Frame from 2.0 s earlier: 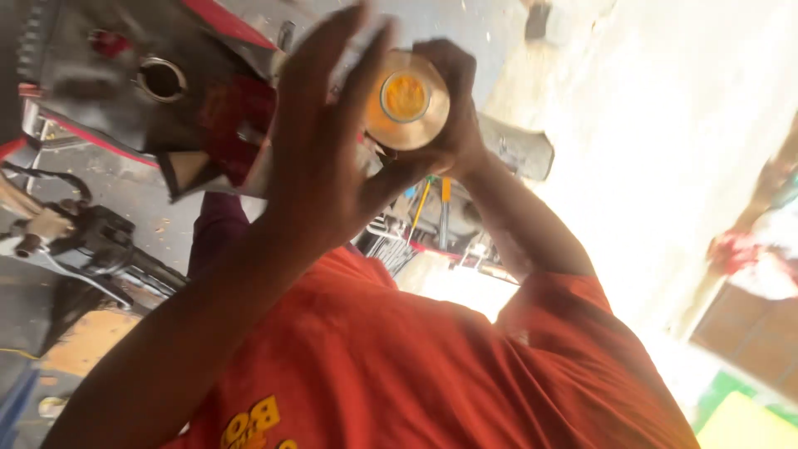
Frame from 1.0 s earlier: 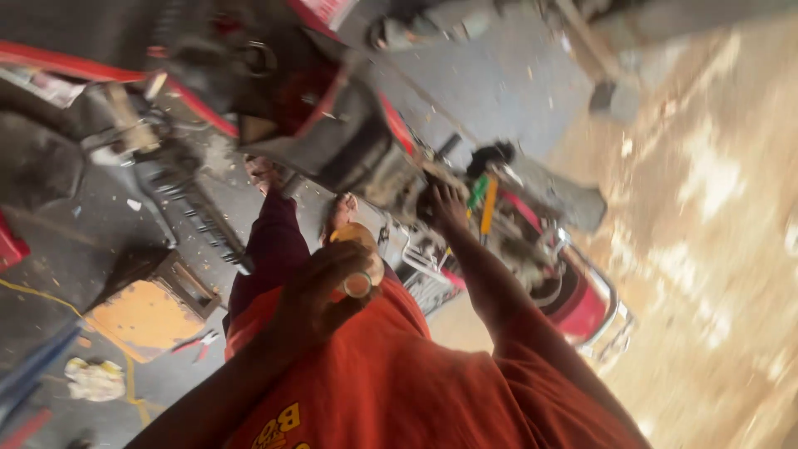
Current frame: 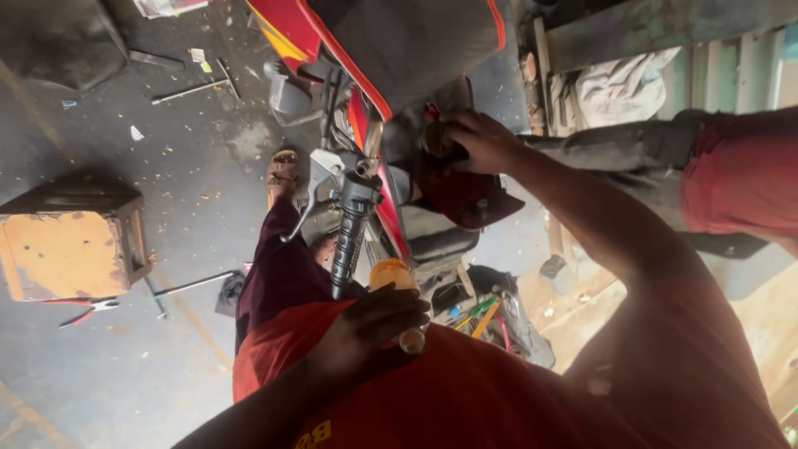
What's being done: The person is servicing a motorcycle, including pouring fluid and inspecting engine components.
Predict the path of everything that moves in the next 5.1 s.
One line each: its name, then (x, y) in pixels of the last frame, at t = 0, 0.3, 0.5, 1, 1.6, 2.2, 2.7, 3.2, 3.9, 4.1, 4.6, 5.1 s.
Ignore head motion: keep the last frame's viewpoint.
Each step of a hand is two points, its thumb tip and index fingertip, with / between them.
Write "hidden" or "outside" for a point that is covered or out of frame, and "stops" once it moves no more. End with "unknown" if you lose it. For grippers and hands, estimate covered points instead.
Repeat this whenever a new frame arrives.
clear plastic bottle: (397, 297) (391, 288) (389, 289) (378, 309) (396, 339) (395, 303) (372, 284) (359, 268) (356, 265) (355, 262) (352, 257) (351, 255)
round metal fuel cap: (436, 138) (433, 140) (445, 139) (476, 136) (520, 132) hidden hidden hidden hidden hidden hidden hidden
gray fuel hose: hidden hidden hidden hidden hidden hidden (399, 180) (403, 185) (389, 142) (385, 141) (402, 178) (399, 172)
left hand: (419, 351)/(424, 318) (411, 340)/(414, 309) (408, 344)/(410, 307) (388, 355)/(384, 315) (408, 403)/(432, 375) (347, 275)/(354, 270) (392, 166)/(390, 162) (412, 180)/(409, 176) (379, 142)/(368, 134) (371, 137)/(360, 128) (397, 183)/(394, 176) (398, 169)/(402, 164)
right hand: (453, 166)/(450, 138) (451, 152)/(427, 131) (456, 133)/(426, 130) (458, 131)/(447, 121) (369, 371)/(396, 313) (371, 299)/(408, 300) (359, 278)/(388, 280) (343, 264)/(373, 263) (340, 262)/(369, 261) (339, 258)/(368, 257) (336, 253)/(365, 253) (336, 251)/(365, 251)

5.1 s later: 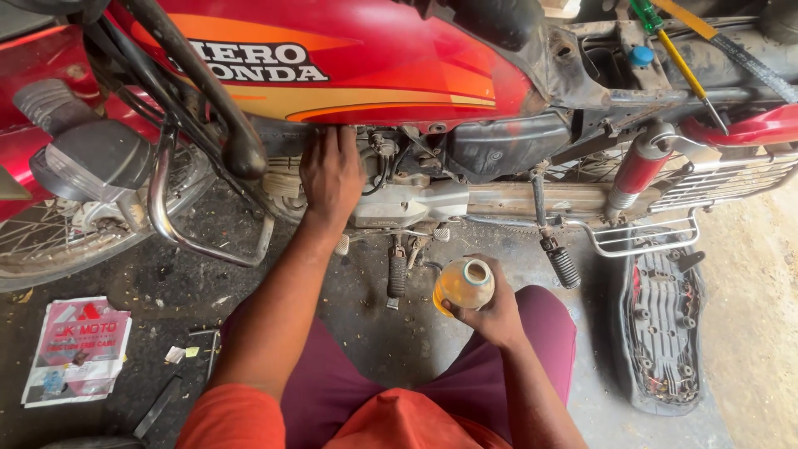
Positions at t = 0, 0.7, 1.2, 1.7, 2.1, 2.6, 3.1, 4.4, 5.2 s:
clear plastic bottle: (463, 286) (444, 288) (440, 286) (442, 286) (443, 286) (448, 287) (449, 284) (452, 289) (461, 288)
gray fuel hose: (350, 132) (332, 131) (329, 146) (329, 135) hidden hidden hidden (328, 169) (328, 169)
left hand: (351, 138)/(343, 124) (353, 162)/(342, 151) (358, 187)/(349, 185) (341, 163)/(332, 154) (347, 148)/(335, 123) (346, 150)/(336, 131) (343, 148)/(335, 130) (381, 217)/(370, 211) (372, 328)/(362, 326)
right hand: (445, 305)/(469, 262) (429, 305)/(449, 267) (425, 301)/(449, 263) (425, 301)/(448, 265) (427, 303)/(451, 267) (431, 300)/(457, 266) (432, 299)/(458, 267) (437, 302)/(462, 272) (444, 295)/(470, 270)

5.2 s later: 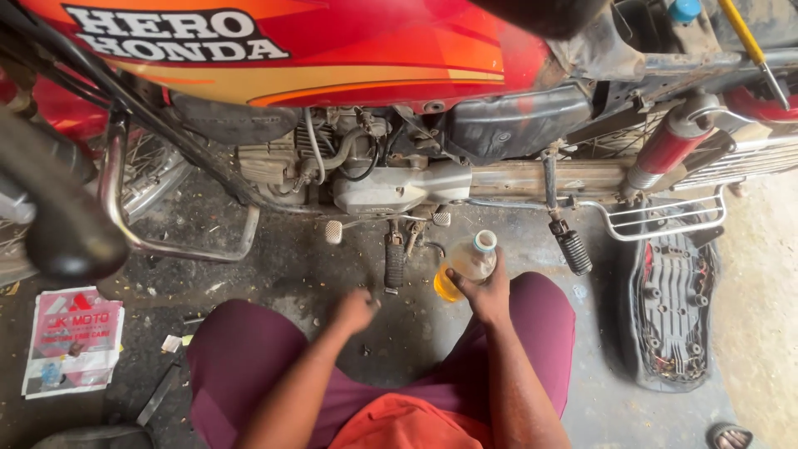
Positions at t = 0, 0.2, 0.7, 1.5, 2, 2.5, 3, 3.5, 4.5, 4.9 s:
clear plastic bottle: (468, 264) (469, 263) (468, 262) (467, 256) (473, 259) (530, 303) (619, 359) (563, 284) (534, 266) (531, 265)
left hand: (377, 305)/(366, 303) (338, 271)/(328, 274) (311, 247)/(301, 232) (361, 139)/(360, 118) (351, 132)/(365, 114) (413, 246)/(460, 263) (455, 247)/(466, 245) (354, 169)/(357, 168) (334, 92)/(356, 113) (332, 101)/(358, 110)
right hand: (449, 273)/(477, 245) (453, 271)/(479, 246) (452, 270)/(482, 243) (451, 265)/(481, 240) (457, 264)/(486, 243) (509, 281)/(537, 265) (587, 347)/(634, 338) (538, 290)/(585, 274) (512, 270)/(551, 251) (511, 272)/(548, 252)

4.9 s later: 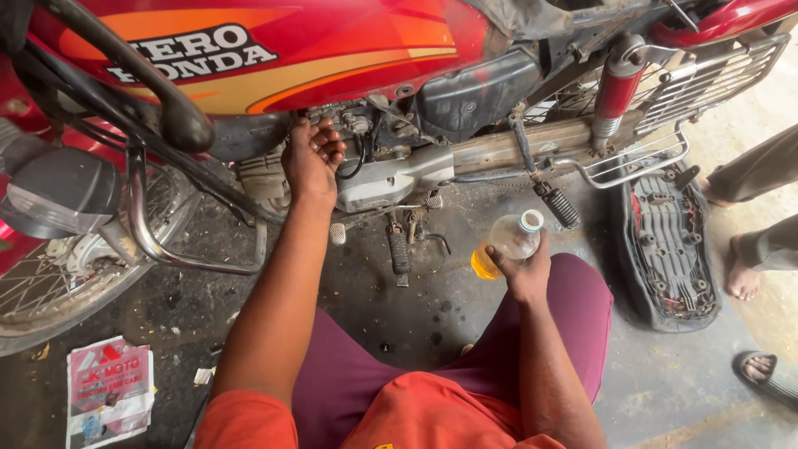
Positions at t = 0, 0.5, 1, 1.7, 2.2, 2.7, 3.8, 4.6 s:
clear plastic bottle: (507, 242) (500, 246) (471, 252) (443, 285) (464, 278) (583, 148) outside outside
left hand: (301, 121)/(327, 126) (363, 243)/(366, 239) (407, 245)/(405, 221) (422, 288)/(446, 277) (438, 272)/(467, 259) (395, 301)/(381, 249) (236, 131)/(206, 95) outside
right hand: (490, 251)/(521, 227) (481, 255)/(510, 232) (455, 271)/(479, 231) (439, 312)/(441, 260) (460, 311)/(464, 253) (549, 194)/(588, 110) outside (232, 3)/outside

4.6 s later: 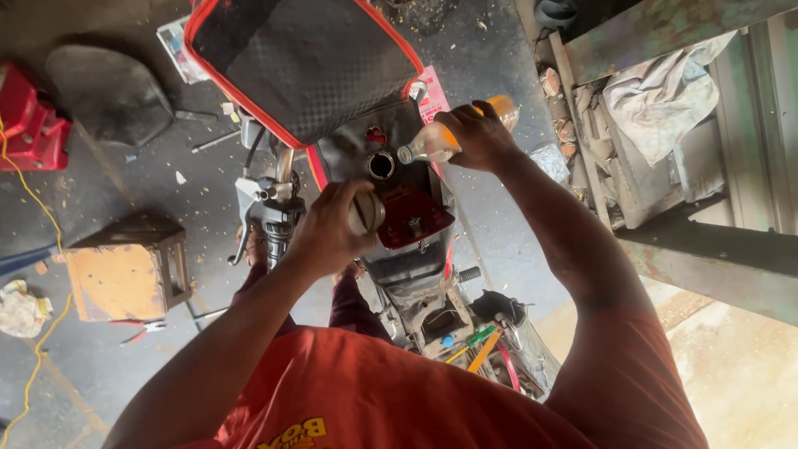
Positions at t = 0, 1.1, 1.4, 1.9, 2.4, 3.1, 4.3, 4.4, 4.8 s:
clear plastic bottle: (459, 131) (460, 123) (466, 121) (471, 122) (475, 124) (479, 107) (495, 127) (492, 129) (444, 121)
round metal fuel cap: (364, 212) (358, 248) (358, 249) (355, 251) (353, 254) (348, 254) (287, 256) (285, 262) (252, 263)
left hand: (374, 237)/(367, 185) (367, 275)/(368, 223) (363, 273)/(366, 225) (360, 273)/(364, 226) (358, 276)/(361, 229) (351, 275)/(352, 230) (295, 281)/(287, 234) (296, 283)/(287, 235) (270, 280)/(254, 236)
right hand: (450, 155)/(438, 118) (452, 145)/(433, 115) (455, 142)/(436, 112) (457, 145)/(440, 115) (460, 138)/(442, 120) (462, 120)/(444, 111) (462, 139)/(436, 122) (474, 131)/(458, 120) (454, 145)/(460, 73)

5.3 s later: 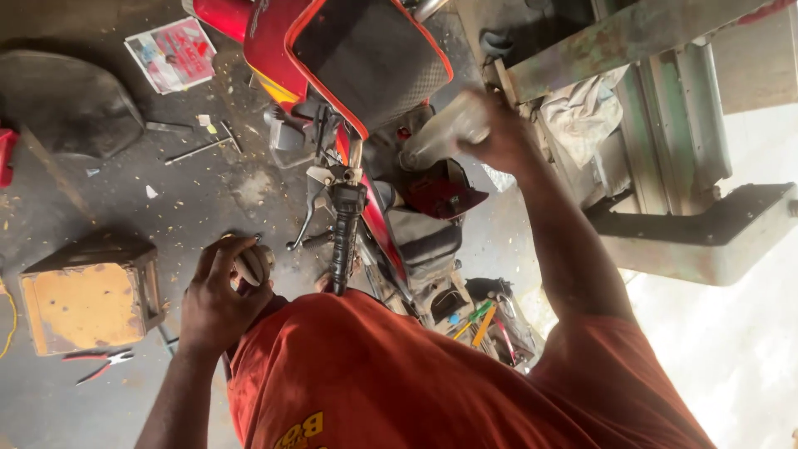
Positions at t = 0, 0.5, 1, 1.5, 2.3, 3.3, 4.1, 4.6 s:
clear plastic bottle: (445, 131) (448, 136) (457, 120) (453, 122) (504, 100) (571, 162) (516, 202) (566, 198)
round metal fuel cap: (251, 264) (247, 263) (251, 258) (256, 259) (418, 122) hidden hidden hidden
left hand: (267, 284)/(248, 241) (265, 278)/(244, 236) (267, 276)/(247, 233) (273, 277)/(254, 235) (418, 150)/(426, 98) (415, 81)/(396, 69) (354, 89)/(378, 76) (408, 70)/(407, 53)
right hand: (455, 155)/(457, 100) (462, 131)/(486, 83) (456, 127)/(488, 78) (449, 143)/(466, 93) (549, 103)/(563, 85) (615, 196)/(609, 187) (523, 252)/(538, 240) (602, 234)/(598, 223)

